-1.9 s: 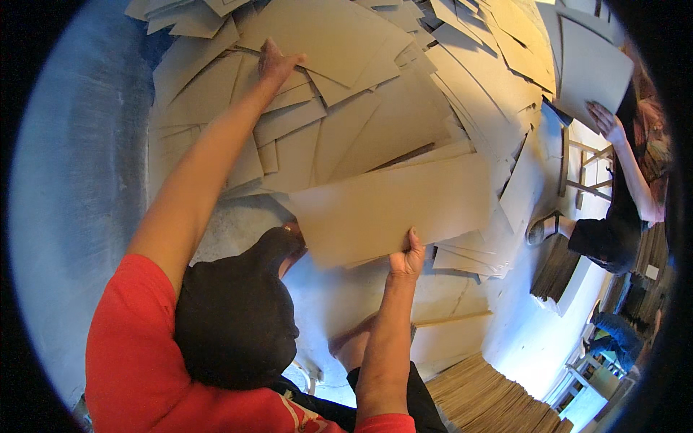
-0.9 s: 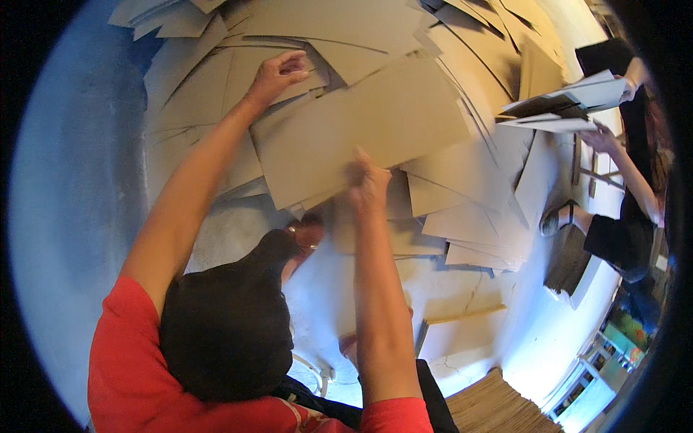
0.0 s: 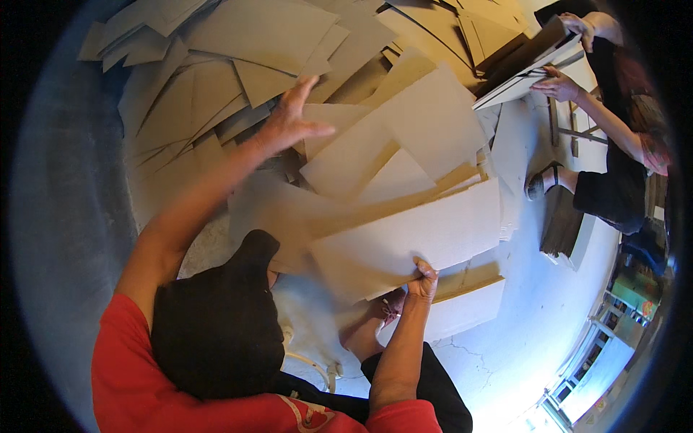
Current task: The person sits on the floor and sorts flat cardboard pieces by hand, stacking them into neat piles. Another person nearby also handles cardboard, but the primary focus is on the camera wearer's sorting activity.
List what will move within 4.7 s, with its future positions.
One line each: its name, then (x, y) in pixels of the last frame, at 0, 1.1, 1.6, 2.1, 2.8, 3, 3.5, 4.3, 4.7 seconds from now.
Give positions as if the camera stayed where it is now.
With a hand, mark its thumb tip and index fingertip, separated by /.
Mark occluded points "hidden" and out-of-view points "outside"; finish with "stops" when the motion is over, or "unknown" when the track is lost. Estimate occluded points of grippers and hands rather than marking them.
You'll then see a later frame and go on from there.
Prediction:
bundle of long cardboard sheets: (409, 238) (390, 195) (402, 203) (413, 217) (405, 194) (425, 188) (465, 239) (405, 205) (403, 260)
left hand: (333, 128)/(320, 81) (338, 169)/(343, 102) (361, 139)/(371, 75) (344, 121)/(334, 98) (379, 212)/(400, 123) (392, 207)/(431, 114) (261, 167)/(271, 140) (392, 175)/(397, 128) (394, 152)/(398, 106)
right hand: (419, 267)/(421, 256) (401, 238)/(408, 210) (397, 248)/(402, 223) (419, 261)/(419, 237) (403, 246)/(406, 216) (407, 243)/(411, 216) (467, 278)/(465, 266) (431, 250)/(431, 227) (424, 290)/(428, 277)

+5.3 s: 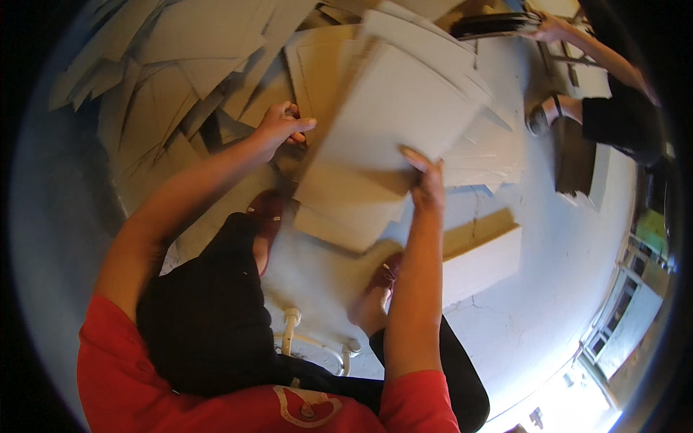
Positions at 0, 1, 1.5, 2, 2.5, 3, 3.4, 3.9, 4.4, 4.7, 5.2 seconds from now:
bundle of long cardboard sheets: (379, 130) (450, 120) (154, 20) (184, 32) (196, 44) (163, 83) (107, 189) (155, 116) (41, 159) (30, 173) (50, 201)
fanned bundle of cardboard sheets: (482, 157) (482, 157) (482, 157) (483, 159) (508, 162) (491, 150) (523, 253) outside outside (336, 380) outside
left hand: (316, 122)/(302, 117) (416, 136)/(467, 79) unknown
right hand: (410, 152)/(414, 145) (440, 160)/(435, 146) (472, 179)/(454, 184) (479, 164)/(468, 166) (479, 145)/(482, 145) (472, 131)/(473, 132) (485, 196)/(491, 202) (501, 329)/(517, 325) (550, 299)/(561, 270) (467, 237)/(490, 199) (482, 243)/(502, 224)

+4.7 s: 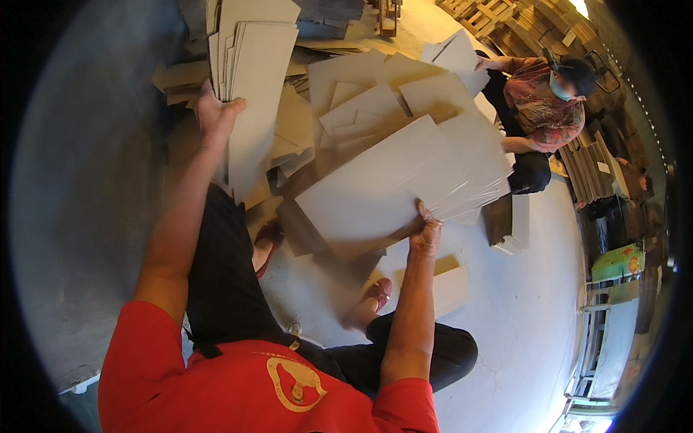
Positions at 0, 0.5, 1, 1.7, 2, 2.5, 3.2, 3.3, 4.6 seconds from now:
bundle of long cardboard sheets: (251, 92) (286, 112) (313, 177) (312, 185) (321, 190) (302, 193) (296, 197) (302, 198) (294, 188)
fanned bundle of cardboard sheets: (395, 168) (399, 185) (352, 217) (346, 187) (344, 185) (364, 189) (351, 177) (358, 176) (338, 183)
left hand: (242, 98)/(229, 80) (276, 106)/(266, 83) (326, 159)/(311, 142) (324, 167)/(311, 163) (331, 189)/(306, 162) (306, 189)/(297, 178) (302, 191)/(291, 178) (303, 192)/(293, 179) (288, 188)/(285, 178)
right hand: (420, 205)/(428, 196) (425, 197)/(431, 192) (368, 181)/(374, 176) (349, 178)/(346, 177) (340, 172)/(346, 169) (377, 196)/(375, 192) (422, 183)/(427, 161) (430, 180)/(431, 158) (342, 231)/(347, 223)

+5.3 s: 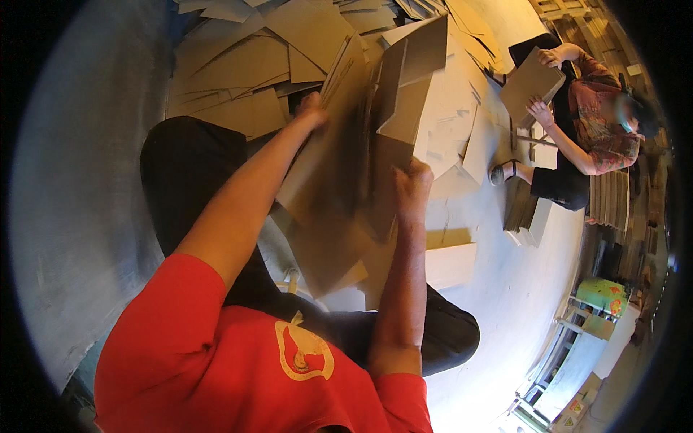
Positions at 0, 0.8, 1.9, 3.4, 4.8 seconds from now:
bundle of long cardboard sheets: (325, 124) (328, 127) (344, 109) (337, 125) (342, 134)
fanned bundle of cardboard sheets: (392, 146) (392, 160) (390, 167) (377, 231) hidden
left hand: (324, 122)/(319, 103) (334, 124)/(325, 108) (344, 127)/(319, 90) (343, 126)/(312, 82) (340, 125)/(309, 83)
right hand: (397, 166)/(399, 158) (341, 186)/(362, 159) (434, 162)/(444, 153) (391, 219)/(408, 214) (531, 226)/(533, 197)

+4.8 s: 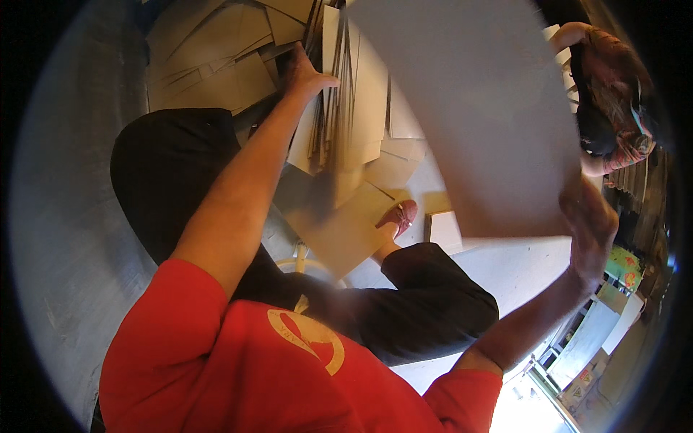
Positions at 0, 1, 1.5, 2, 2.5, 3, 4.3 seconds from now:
bundle of long cardboard sheets: (338, 92) (341, 88) (341, 88) (347, 90) (362, 72) (356, 78) (354, 78)
rectangular cardboard sheet: (418, 85) (418, 85) (418, 85) (418, 85) (418, 85) (418, 85) (379, 60)
left hand: (334, 82)/(294, 42) (330, 82)/(291, 48) (333, 80)/(295, 48) (336, 84)/(297, 49) (358, 90)/(318, 50) (343, 79)/(319, 57) (371, 80)/(321, 36)
right hand: (558, 204)/(561, 169) (382, 222)/(383, 218) (345, 216)/(347, 204) (444, 212)/(441, 202) (381, 103)/(383, 94) (420, 120)/(449, 124) (362, 106)/(368, 87)

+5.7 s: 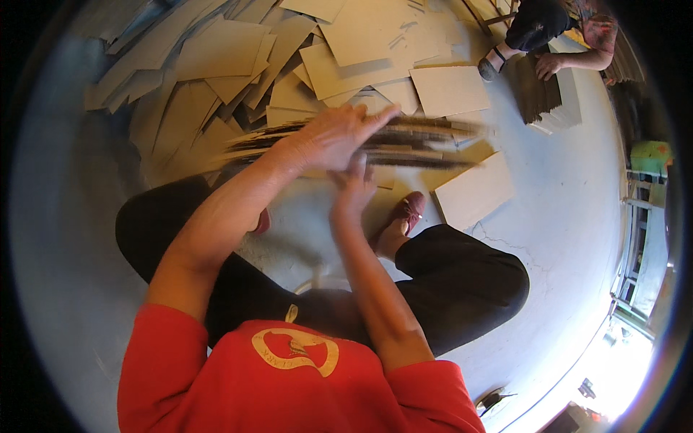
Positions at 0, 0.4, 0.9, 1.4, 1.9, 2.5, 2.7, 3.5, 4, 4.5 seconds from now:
bundle of long cardboard sheets: (355, 143) (336, 185) (316, 182) (311, 186) (318, 186) (311, 207) (312, 207) (307, 211) stops
rectangular cardboard sheet: (314, 117) (314, 117) (314, 117) (314, 117) (314, 117) (314, 117) (314, 117) (304, 130) (328, 183) (311, 172)
left hand: (349, 162)/(390, 105) (319, 190)/(352, 157) (311, 197)/(331, 154) (305, 197)/(315, 147) (302, 192)/(319, 154) (303, 217)/(320, 183) (312, 223)/(328, 189) (314, 217)/(326, 197) (329, 220)/(344, 202) (323, 219)/(338, 191)
right hand: (359, 155)/(351, 155) (386, 188)/(388, 191) (414, 162)/(412, 169) (328, 185)/(343, 150) (344, 182)/(338, 157) (336, 211)/(331, 187) (372, 146)/(390, 134) (374, 129)/(377, 121) (392, 185)/(397, 180) (382, 149)/(394, 136)

